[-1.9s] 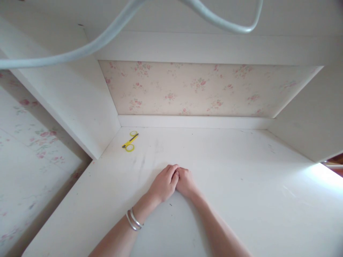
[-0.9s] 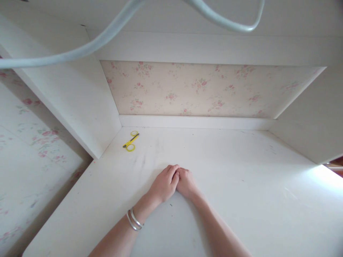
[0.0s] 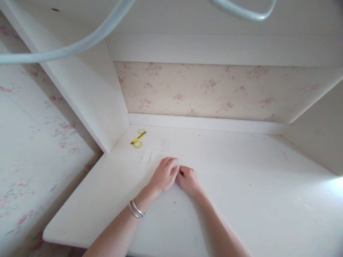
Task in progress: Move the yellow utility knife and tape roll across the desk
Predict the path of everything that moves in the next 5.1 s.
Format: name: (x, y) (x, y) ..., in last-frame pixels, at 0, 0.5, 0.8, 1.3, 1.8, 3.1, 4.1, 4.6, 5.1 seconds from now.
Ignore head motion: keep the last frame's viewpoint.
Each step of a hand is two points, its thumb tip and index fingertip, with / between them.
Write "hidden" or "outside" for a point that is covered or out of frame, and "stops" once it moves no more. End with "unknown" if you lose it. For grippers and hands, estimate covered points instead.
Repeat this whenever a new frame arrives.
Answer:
yellow utility knife: (138, 138) (140, 136) (141, 135) (157, 149) (180, 175) (181, 183) stops
yellowish tape roll: (141, 131) (141, 131) (143, 130) (157, 144) (175, 171) (191, 179) (190, 178) (191, 177) (198, 174)
yellowish tape roll: (138, 144) (138, 144) (139, 143) (158, 158) (189, 188) (190, 182) (190, 182) (191, 181) (197, 178)
left hand: (177, 167)/(180, 160) (138, 140)/(143, 133) (141, 139)/(144, 133) (157, 154)/(159, 147) (180, 184)/(180, 171) (191, 188)/(193, 169) (176, 176)/(177, 179) (177, 176)/(178, 179) (185, 182)/(176, 188)
right hand: (178, 171)/(177, 177) (176, 166)/(178, 176) (178, 166)/(180, 175) (177, 165)/(179, 174) (192, 170)/(192, 182) (200, 174)/(193, 172) (188, 185)/(188, 172) (188, 183)/(190, 170) (194, 178)/(198, 168)

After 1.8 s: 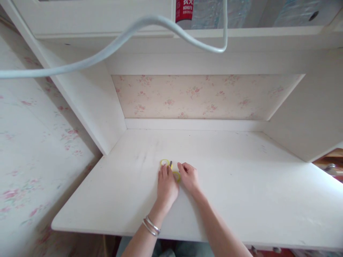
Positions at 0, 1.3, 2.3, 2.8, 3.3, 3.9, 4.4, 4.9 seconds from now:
yellow utility knife: (170, 168) (171, 174) (171, 174) (171, 174) (171, 174) (172, 175) (215, 176) (219, 176)
yellowish tape roll: (165, 163) (178, 169) (178, 169) (179, 169) (185, 166) (231, 172) stops
yellowish tape roll: (176, 176) (178, 172) (178, 172) (179, 172) (185, 169) (231, 175) stops
left hand: (171, 176)/(171, 166) (180, 178)/(181, 163) (168, 170)/(169, 172) (168, 170)/(169, 173) (175, 173)/(168, 180) (176, 175)/(168, 181) (217, 176)/(208, 178) (218, 174)/(207, 181)
right hand: (180, 163)/(181, 173) (187, 166)/(182, 166) (177, 177)/(178, 166) (178, 175)/(179, 164) (183, 170)/(187, 162) (226, 173)/(234, 168) (250, 172)/(249, 173) (254, 174)/(250, 175)

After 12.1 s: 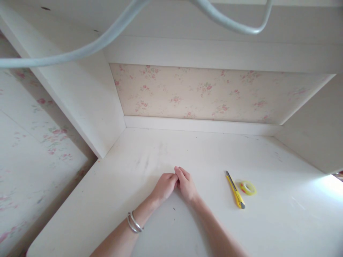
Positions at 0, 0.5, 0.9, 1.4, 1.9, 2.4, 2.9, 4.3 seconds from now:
yellow utility knife: (235, 190) (235, 190) (235, 190) (235, 190) (235, 190) (235, 190) (235, 190) (167, 160)
yellowish tape roll: (248, 187) (248, 187) (248, 187) (248, 187) (248, 187) (248, 187) (248, 187) (172, 171)
yellowish tape roll: (248, 190) (248, 190) (248, 190) (248, 190) (248, 190) (248, 190) (248, 190) (173, 174)
left hand: (178, 175)/(174, 185) (178, 175)/(174, 185) (178, 175)/(174, 185) (178, 174)/(174, 185) (178, 174)/(174, 185) (178, 175)/(174, 185) (178, 175)/(174, 185) (167, 174)/(172, 164)
right hand: (176, 168)/(177, 179) (176, 167)/(177, 179) (176, 168)/(177, 179) (176, 168)/(177, 179) (176, 168)/(177, 179) (176, 167)/(177, 179) (177, 166)/(176, 180) (173, 177)/(176, 162)

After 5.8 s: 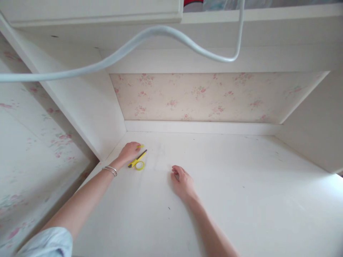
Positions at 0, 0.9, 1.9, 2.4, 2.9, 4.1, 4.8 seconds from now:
yellow utility knife: (138, 159) (139, 153) (133, 147) stops
yellowish tape roll: (140, 147) (140, 147) (136, 139) stops
yellowish tape roll: (139, 166) (138, 163) (135, 151) stops
left hand: (140, 148)/(141, 147) (138, 159)/(142, 149) (182, 181)/(187, 177) (182, 184)/(187, 179) (184, 189)/(186, 179) stops
right hand: (174, 174)/(172, 169) (174, 173)/(172, 169) (170, 185)/(166, 174) (169, 185)/(165, 177) stops

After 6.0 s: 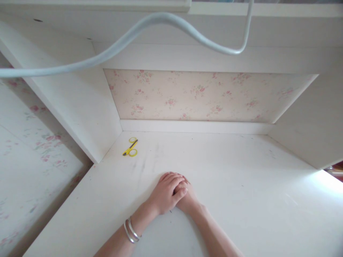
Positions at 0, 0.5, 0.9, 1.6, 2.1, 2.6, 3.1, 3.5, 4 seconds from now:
left hand: (185, 189)/(188, 181) (185, 189)/(188, 181) (185, 189)/(188, 181) (185, 189)/(188, 181) (185, 188)/(187, 181) (184, 188)/(187, 182) (187, 206)/(191, 196) (185, 203)/(189, 195) (133, 149)/(136, 142)
right hand: (169, 189)/(163, 179) (169, 188)/(164, 179) (169, 189)/(164, 179) (169, 188)/(164, 179) (169, 189)/(164, 177) (169, 190)/(164, 177) (170, 207)/(164, 189) (174, 209)/(166, 196) (175, 206)/(167, 195)

